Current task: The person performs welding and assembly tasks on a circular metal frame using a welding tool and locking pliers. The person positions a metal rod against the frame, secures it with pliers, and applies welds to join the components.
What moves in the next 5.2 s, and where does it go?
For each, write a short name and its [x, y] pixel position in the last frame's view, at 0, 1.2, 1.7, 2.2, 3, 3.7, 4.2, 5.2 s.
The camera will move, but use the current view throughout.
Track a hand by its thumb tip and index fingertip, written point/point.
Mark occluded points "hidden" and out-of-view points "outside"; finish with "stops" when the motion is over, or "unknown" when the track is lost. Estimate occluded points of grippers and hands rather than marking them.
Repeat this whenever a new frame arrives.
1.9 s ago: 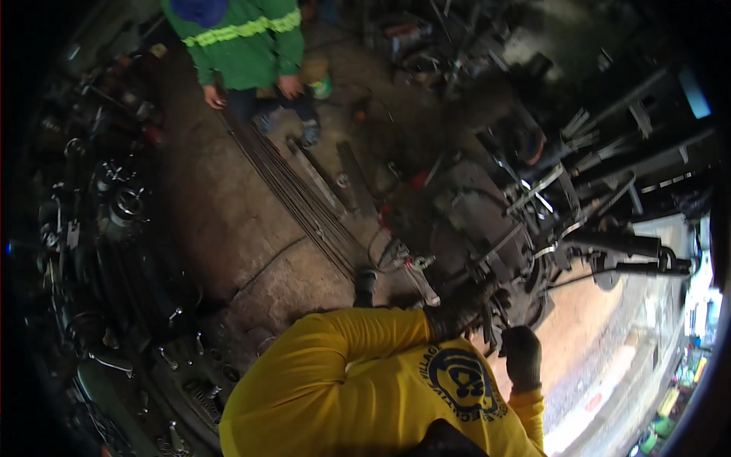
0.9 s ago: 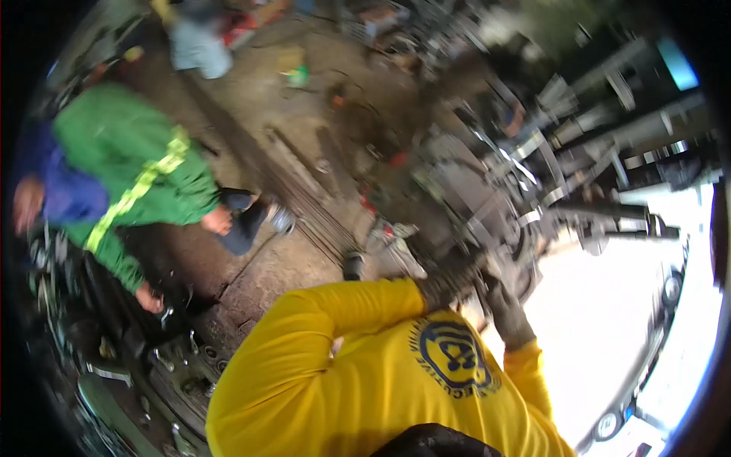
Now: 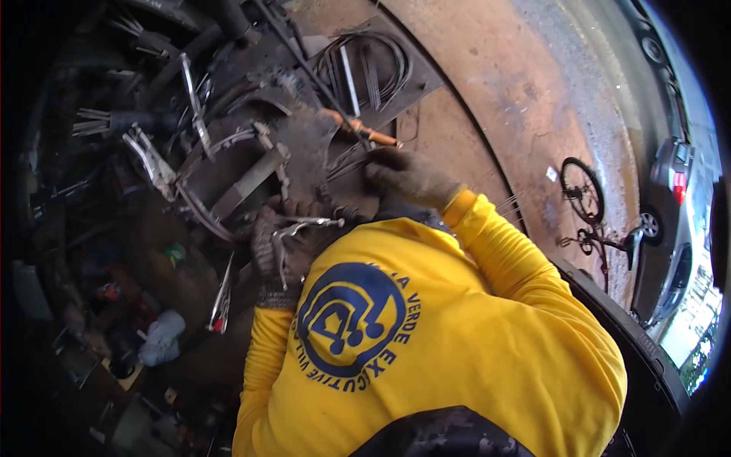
silver locking pliers: [295, 230] [287, 242] [298, 234] [300, 240] [292, 217] [295, 206] [285, 207] [284, 221]
thin welding rod: hidden [372, 79] [372, 79] [371, 75] [506, 128] [614, 146] [624, 149] [631, 135]
left hand: [267, 209]/[282, 200] [296, 210]/[283, 195] [306, 202]/[291, 204] [308, 212]/[289, 202] [309, 186]/[296, 170] [308, 178]/[292, 156] [296, 182]/[266, 159] [290, 194]/[262, 170]
right hand: [374, 173]/[375, 160] [379, 88]/[386, 90] [376, 93]/[380, 92] [373, 89]/[378, 92] [492, 143]/[488, 138] [579, 143]/[575, 129] [587, 144]/[582, 128] [580, 131]/[575, 115]

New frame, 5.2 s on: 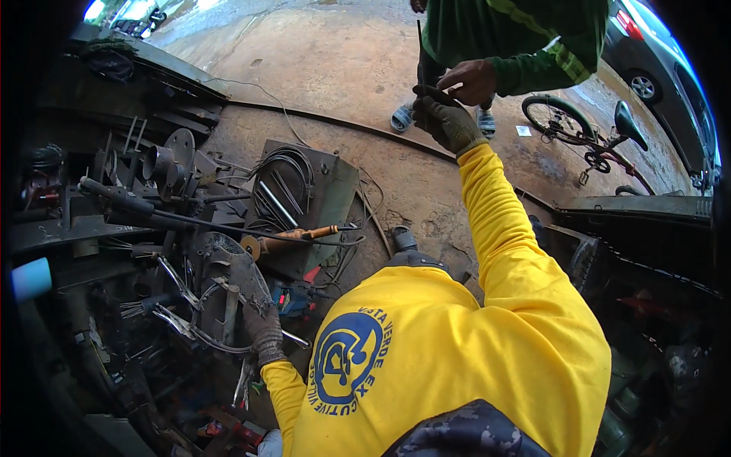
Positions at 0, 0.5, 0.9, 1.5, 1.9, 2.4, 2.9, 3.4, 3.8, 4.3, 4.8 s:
silver locking pliers: [278, 328] [278, 326] [284, 327] [287, 331] [280, 327] [283, 324] [296, 320] [293, 311] [295, 311] [291, 310] [280, 320]
thin welding rod: [420, 57] [427, 47] [434, 38] [447, 22] [447, 22] [447, 22] hidden hidden hidden hidden hidden
left hand: [271, 308]/[247, 301] [273, 305]/[251, 300] [276, 307]/[249, 302] [273, 306]/[253, 300] [272, 307]/[250, 299] [273, 304]/[250, 298] [278, 297]/[260, 293] [281, 294]/[259, 290] [282, 294]/[260, 290] [279, 293]/[255, 290] [246, 317]/[244, 313]
right hand: [427, 98]/[416, 88] [404, 101]/[395, 91] [425, 82]/[413, 82] [423, 220]/[426, 226] [427, 207]/[430, 216] [430, 209]/[433, 216] [443, 223]/[445, 219] [395, 199]/[396, 205] [410, 211]/[413, 216] [358, 228]/[362, 229] [271, 320]/[273, 303]

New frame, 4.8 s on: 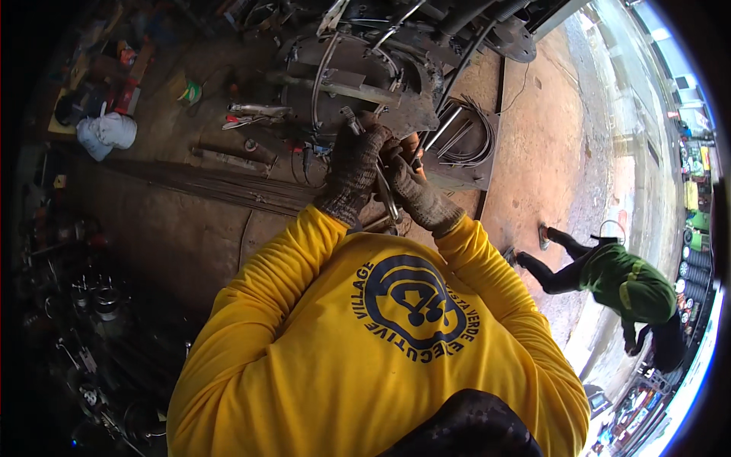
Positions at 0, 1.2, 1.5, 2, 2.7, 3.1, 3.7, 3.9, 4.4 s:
silver locking pliers: [378, 174] [371, 146] [369, 141] [370, 117] [381, 114] [383, 107] [377, 108] [378, 112] [367, 114]
left hand: [382, 129]/[382, 124] [364, 155]/[370, 132] [367, 149]/[369, 121] [367, 118]/[377, 116] [350, 120]/[341, 102] [324, 88]/[314, 76] [343, 85]/[333, 84] [347, 84]/[335, 81] [373, 114]/[385, 107]
right hand: [389, 169]/[379, 152] [366, 139]/[359, 146] [352, 126]/[350, 137] [353, 124]/[364, 130] [382, 137]/[377, 113] [382, 129]/[386, 110] [374, 129]/[382, 112] [376, 131]/[379, 118] [365, 134]/[359, 106]

